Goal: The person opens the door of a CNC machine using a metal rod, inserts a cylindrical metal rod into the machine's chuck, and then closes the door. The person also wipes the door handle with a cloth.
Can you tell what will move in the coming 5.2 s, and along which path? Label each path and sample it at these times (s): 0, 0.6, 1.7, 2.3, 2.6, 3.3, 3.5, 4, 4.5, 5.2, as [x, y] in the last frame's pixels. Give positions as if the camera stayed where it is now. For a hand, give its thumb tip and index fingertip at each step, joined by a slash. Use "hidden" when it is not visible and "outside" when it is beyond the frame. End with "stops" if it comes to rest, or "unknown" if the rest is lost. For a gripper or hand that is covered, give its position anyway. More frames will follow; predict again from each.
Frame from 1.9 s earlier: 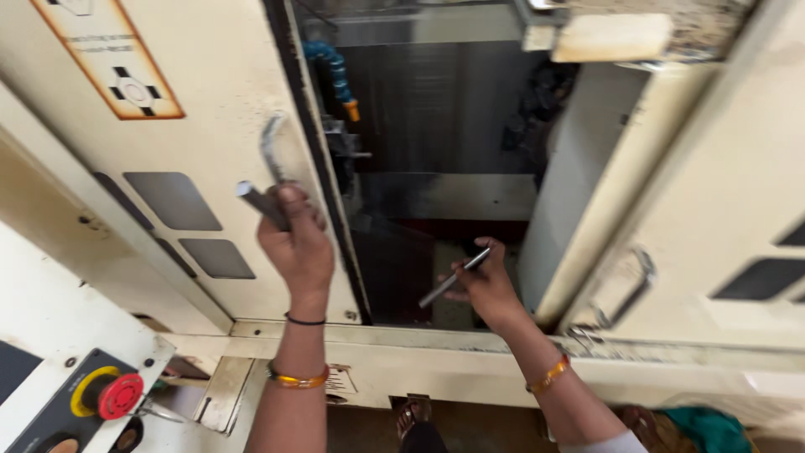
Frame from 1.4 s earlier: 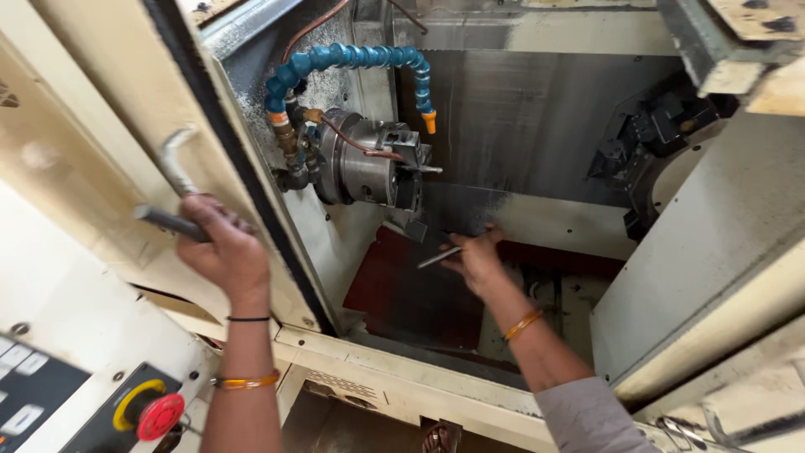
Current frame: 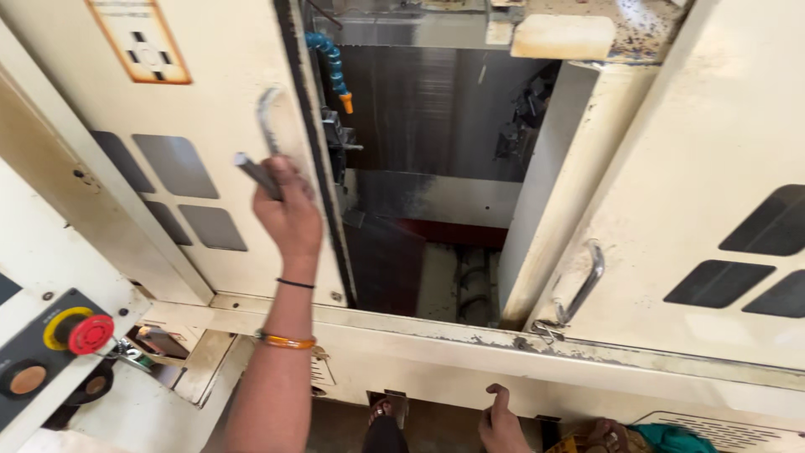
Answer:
cream sliding machine door with windows and warning labels: [145, 126] [308, 136] [347, 143] [350, 143] stops
thick steel rod: [259, 175] [490, 194] [560, 223] [565, 241] [569, 244] [568, 194] [597, 148] [650, 110] [620, 117] [631, 122]
thin steel rod: hidden [569, 367] [560, 348] [563, 349] [562, 349] [569, 348] [572, 332] [572, 333] [572, 338] [573, 342]
left hand: [277, 160]/[298, 175] [517, 184]/[516, 192] [582, 208]/[573, 194] [585, 221]/[576, 182] [588, 222]/[576, 181] [602, 186]/[577, 140] [643, 137]/[627, 86] [701, 145]/[613, 148] [696, 130]/[622, 150] [700, 128]/[638, 149]
right hand: [482, 413]/[488, 383] [579, 346]/[606, 342] [551, 312]/[554, 313] [546, 313]/[561, 321] [545, 314]/[560, 319] [562, 286]/[568, 290] [585, 253]/[585, 270] [588, 264]/[576, 289] [591, 269]/[575, 291] [619, 261]/[592, 295]

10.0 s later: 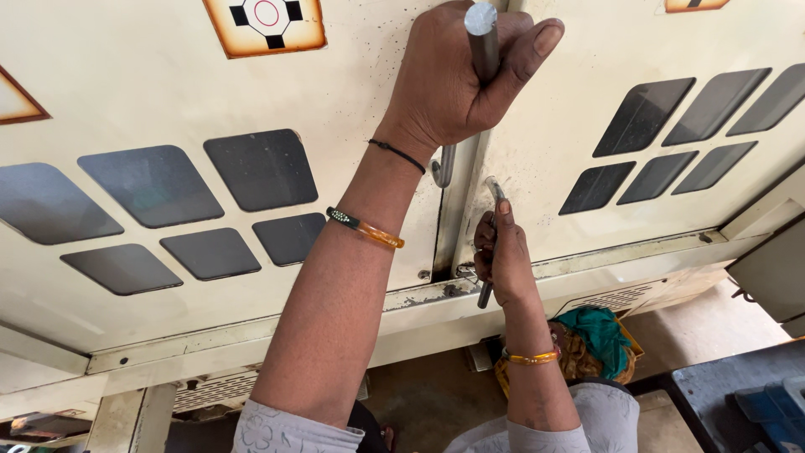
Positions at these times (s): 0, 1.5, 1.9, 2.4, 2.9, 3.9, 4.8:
right hand: [510, 201]/[496, 240] [506, 209]/[491, 245] [505, 216]/[490, 250] [497, 228]/[487, 259] [472, 240]/[477, 258] stops

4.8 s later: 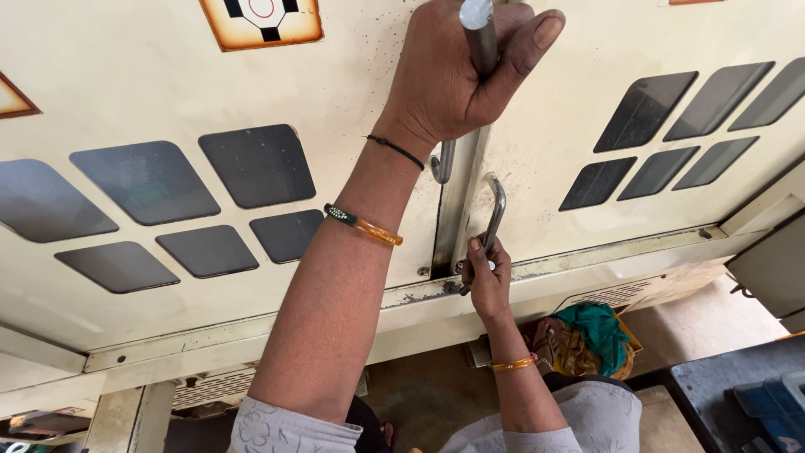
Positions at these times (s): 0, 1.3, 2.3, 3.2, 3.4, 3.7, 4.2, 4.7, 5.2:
left hand: [555, 32]/[498, 68] [557, 37]/[507, 67] [552, 35]/[496, 72] [558, 38]/[510, 62] [557, 38]/[519, 59] [557, 37]/[508, 64] [554, 36]/[520, 58] [551, 35]/[526, 54] [553, 35]/[517, 60]

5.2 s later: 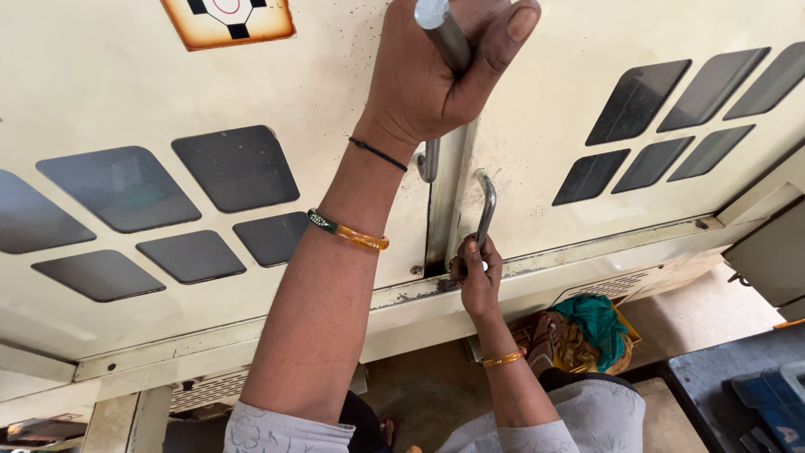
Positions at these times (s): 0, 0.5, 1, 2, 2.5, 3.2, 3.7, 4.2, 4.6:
left hand: [531, 27]/[498, 53] [532, 26]/[488, 62] [535, 29]/[488, 61] [535, 26]/[487, 61] [535, 27]/[495, 58] [531, 29]/[482, 65] stops

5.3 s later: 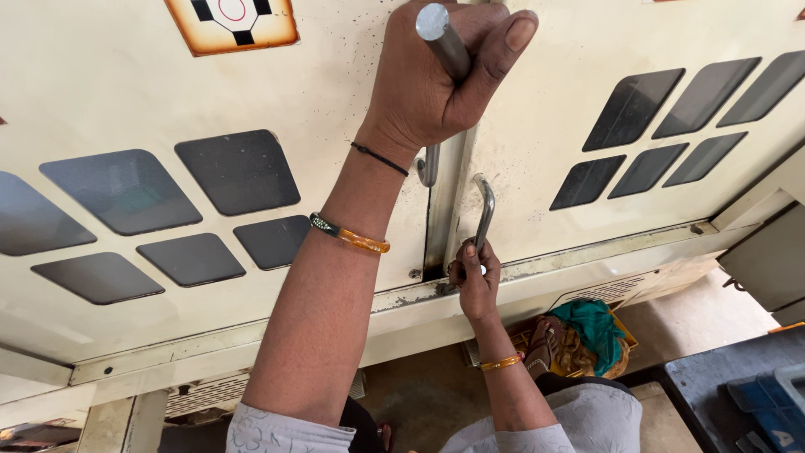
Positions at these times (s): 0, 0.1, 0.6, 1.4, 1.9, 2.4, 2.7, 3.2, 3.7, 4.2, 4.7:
thick steel rod: [445, 45] [445, 45] [444, 48] [453, 43] [457, 48] [462, 47] [460, 46] [459, 48] [456, 47] [449, 49] [458, 49]
left hand: [530, 36]/[479, 74] [530, 34]/[479, 73] [527, 37]/[477, 72] [535, 30]/[496, 62] [535, 35]/[493, 73] [538, 39]/[522, 46] [539, 36]/[518, 46] [532, 37]/[517, 38] [530, 39]/[512, 44] [517, 44]/[508, 42] [521, 43]/[514, 44]

